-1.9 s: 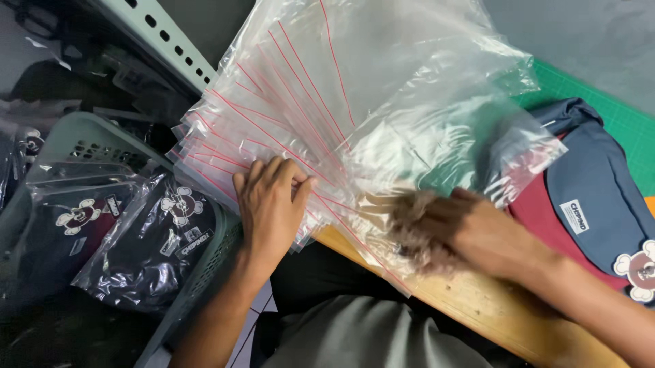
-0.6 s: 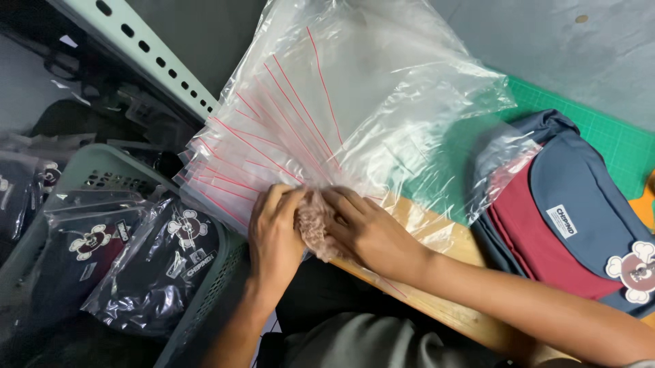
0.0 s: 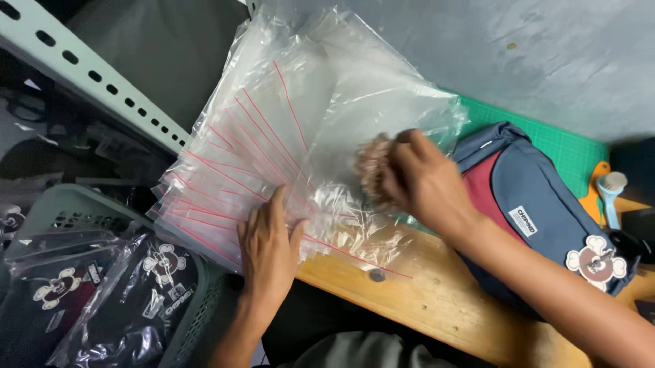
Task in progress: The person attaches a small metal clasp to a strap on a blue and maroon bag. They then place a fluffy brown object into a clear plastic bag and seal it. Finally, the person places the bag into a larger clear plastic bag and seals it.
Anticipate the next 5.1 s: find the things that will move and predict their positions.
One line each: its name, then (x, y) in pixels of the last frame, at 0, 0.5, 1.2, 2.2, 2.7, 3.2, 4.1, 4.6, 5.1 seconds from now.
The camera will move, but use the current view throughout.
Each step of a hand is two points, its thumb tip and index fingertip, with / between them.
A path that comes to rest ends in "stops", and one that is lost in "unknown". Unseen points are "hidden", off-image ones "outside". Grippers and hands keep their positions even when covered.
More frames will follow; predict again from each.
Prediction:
fluffy brown duster: (379, 172) (445, 123) (448, 190) (352, 131) (350, 226) (383, 156) (327, 106) (252, 159) (269, 159)
clear plastic zip bag: (379, 179) (338, 168) (386, 165) (395, 159) (401, 152) (403, 158) (417, 188) (415, 169) (399, 170)
stack of clear zip bags: (276, 143) (276, 143) (276, 143) (276, 143) (276, 143) (276, 143) (277, 157) (269, 159) (263, 156)
left hand: (305, 223)/(284, 189) (280, 214)/(269, 161) (379, 258)/(375, 215) (337, 232)/(333, 202) (313, 210)/(307, 169) (384, 244)/(375, 193) (414, 286)/(410, 235) (413, 286)/(404, 236) (326, 220)/(298, 193)
right hand: (383, 166)/(394, 165) (453, 106)/(463, 110) (435, 168)/(428, 139) (342, 145)/(347, 128) (341, 247)/(346, 246) (369, 175)/(381, 161) (286, 134)/(311, 94) (251, 174)/(234, 167) (260, 177)/(258, 181)

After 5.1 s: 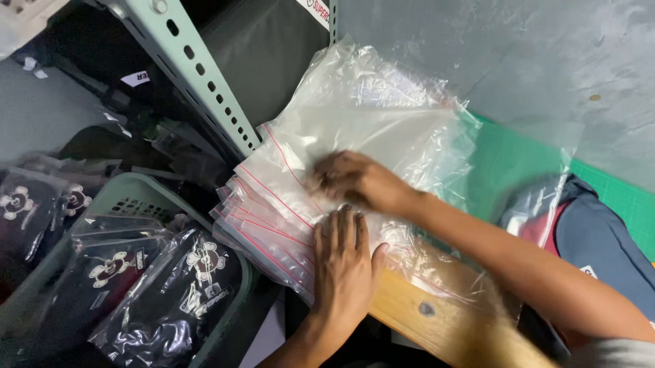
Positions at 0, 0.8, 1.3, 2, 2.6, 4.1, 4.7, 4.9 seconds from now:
fluffy brown duster: (333, 176) (351, 134) stops
clear plastic zip bag: (481, 199) (481, 199) (556, 199) (614, 205) (642, 155) (626, 193) (604, 184) (602, 185)
blue and maroon bag: (583, 256) (583, 256) (583, 256) (579, 286) (569, 290) (607, 348) (579, 319) (580, 310)
left hand: (385, 245)/(360, 215) (425, 283)/(421, 236) (525, 242)/(518, 247) (553, 209)/(552, 185) (609, 205)/outside (534, 241)/(589, 244) (518, 220)/(565, 205) (510, 213)/(524, 211)
right hand: (329, 194)/(324, 197) (416, 180)/(407, 159) (599, 265)/(591, 285) (591, 241)/(608, 236) (580, 244)/(598, 236) (604, 284)/(603, 293) (618, 266)/(609, 242) (628, 265)/(626, 232)

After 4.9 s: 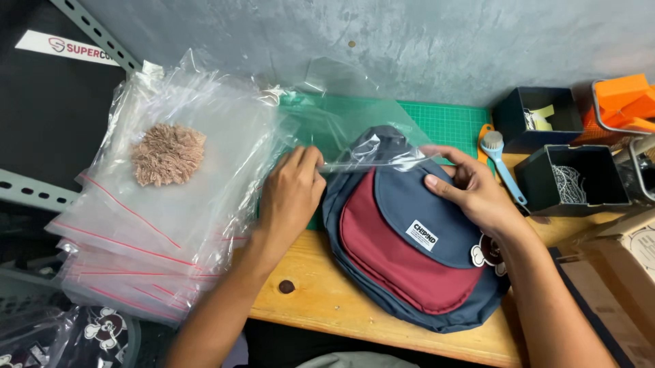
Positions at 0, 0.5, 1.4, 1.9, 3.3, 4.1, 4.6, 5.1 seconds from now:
clear plastic zip bag: (348, 123) (354, 152) (346, 141) (337, 159) (346, 150) (343, 154) (350, 150) (348, 160)
blue and maroon bag: (414, 235) (408, 230) (383, 211) (379, 224) (361, 198) stops
left hand: (315, 175)/(318, 169) (327, 234)/(338, 228) (305, 236)/(317, 231) (315, 233)/(326, 234) (357, 292)/(321, 222) (350, 253)/(334, 234) (342, 219)/(345, 220) (375, 301)/(333, 224)
right hand: (426, 180)/(423, 152) (418, 179)/(431, 174) (408, 172)/(419, 143) (406, 205)/(403, 156) (440, 252)/(422, 179) (419, 206)/(417, 174) (400, 218)/(407, 167) (398, 194)/(400, 169)

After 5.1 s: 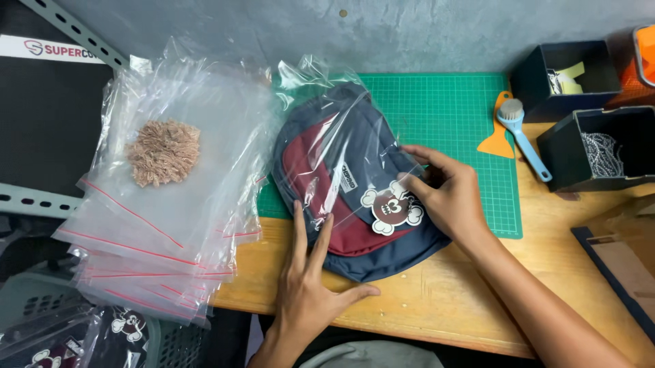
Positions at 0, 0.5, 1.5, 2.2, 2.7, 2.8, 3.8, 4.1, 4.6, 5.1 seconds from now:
clear plastic zip bag: (343, 143) (344, 131) (341, 150) (331, 139) (332, 135) (331, 135) (335, 139) (334, 145) (343, 152) (341, 165)
blue and maroon bag: (358, 184) (348, 162) (348, 170) (351, 170) (350, 164) (349, 164) (340, 165) (337, 165) (345, 168) (337, 168)
left hand: (380, 292)/(329, 215) (312, 256)/(327, 240) (346, 254)/(327, 231) (413, 142)/(400, 147) (418, 116)/(422, 118) (422, 120)/(427, 123) (325, 222)/(308, 224) (324, 226)/(317, 236) (364, 240)/(356, 246) (415, 261)/(387, 247)
right hand: (400, 177)/(402, 149) (414, 161)/(431, 157) (424, 186)/(437, 160) (420, 164)/(428, 145) (436, 152)/(416, 129) (430, 159)/(418, 135) (418, 216)/(410, 134) (410, 184)/(418, 140) (422, 226)/(415, 125) (420, 187)/(427, 117)

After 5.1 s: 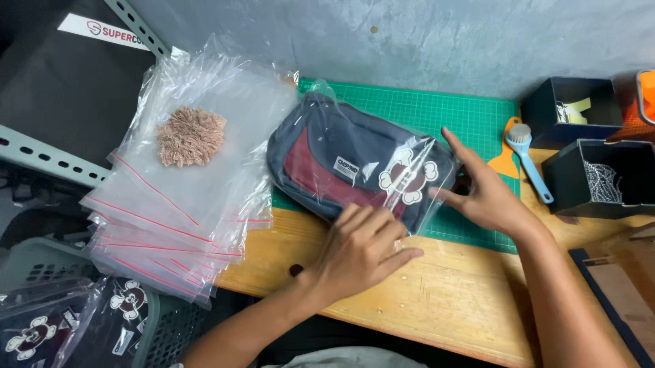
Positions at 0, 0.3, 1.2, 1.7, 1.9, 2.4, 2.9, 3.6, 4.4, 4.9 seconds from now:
clear plastic zip bag: (360, 164) (358, 164) (365, 161) (371, 158) (364, 152) (366, 145) (363, 145) stops
blue and maroon bag: (356, 166) (355, 166) (360, 159) (368, 161) (359, 154) (358, 143) stops
left hand: (423, 255)/(397, 241) (412, 243)/(413, 184) (389, 213)/(376, 151) (406, 276)/(417, 208) (392, 233)/(410, 192) (383, 198)/(401, 188) (377, 188)/(394, 186) (382, 211)/(413, 197) (389, 210)/(399, 204) (382, 216)/(402, 205)
right hand: (431, 193)/(443, 129) (435, 186)/(439, 141) (450, 180)/(445, 159) (439, 169)/(449, 159) (471, 186)/(449, 136) (436, 180)/(437, 139) (431, 178)/(437, 142) (435, 170)/(438, 152) (438, 187)/(437, 149) (443, 178)/(446, 145)

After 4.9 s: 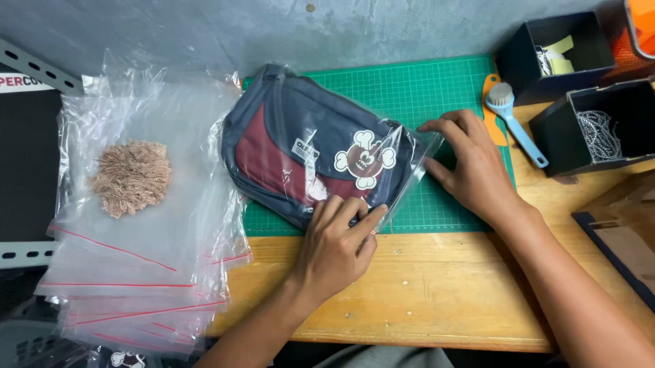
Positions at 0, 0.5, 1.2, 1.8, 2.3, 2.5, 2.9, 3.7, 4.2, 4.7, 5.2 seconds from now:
clear plastic zip bag: (325, 148) (320, 147) (316, 145) (310, 144) (312, 143) stops
blue and maroon bag: (317, 148) (313, 146) (306, 143) (300, 145) (303, 144) (303, 145) (307, 144) stops
left hand: (366, 227)/(386, 212) (359, 199)/(376, 191) (351, 223)/(369, 217) (358, 215)/(374, 201) (365, 225)/(377, 223) (378, 231)/(381, 237) (384, 226)/(387, 234) (383, 236)/(379, 245) (380, 235)/(373, 248) (383, 237)/(376, 245) (381, 231)/(383, 235)
right hand: (425, 162)/(421, 127) (414, 169)/(441, 152) (395, 211)/(381, 193) (388, 226)/(392, 220) (405, 205)/(391, 200) (409, 203)/(388, 195) (410, 213)/(393, 194) (396, 235)/(402, 248) (396, 236)/(401, 245) (396, 232)/(398, 239) (399, 223)/(404, 234)

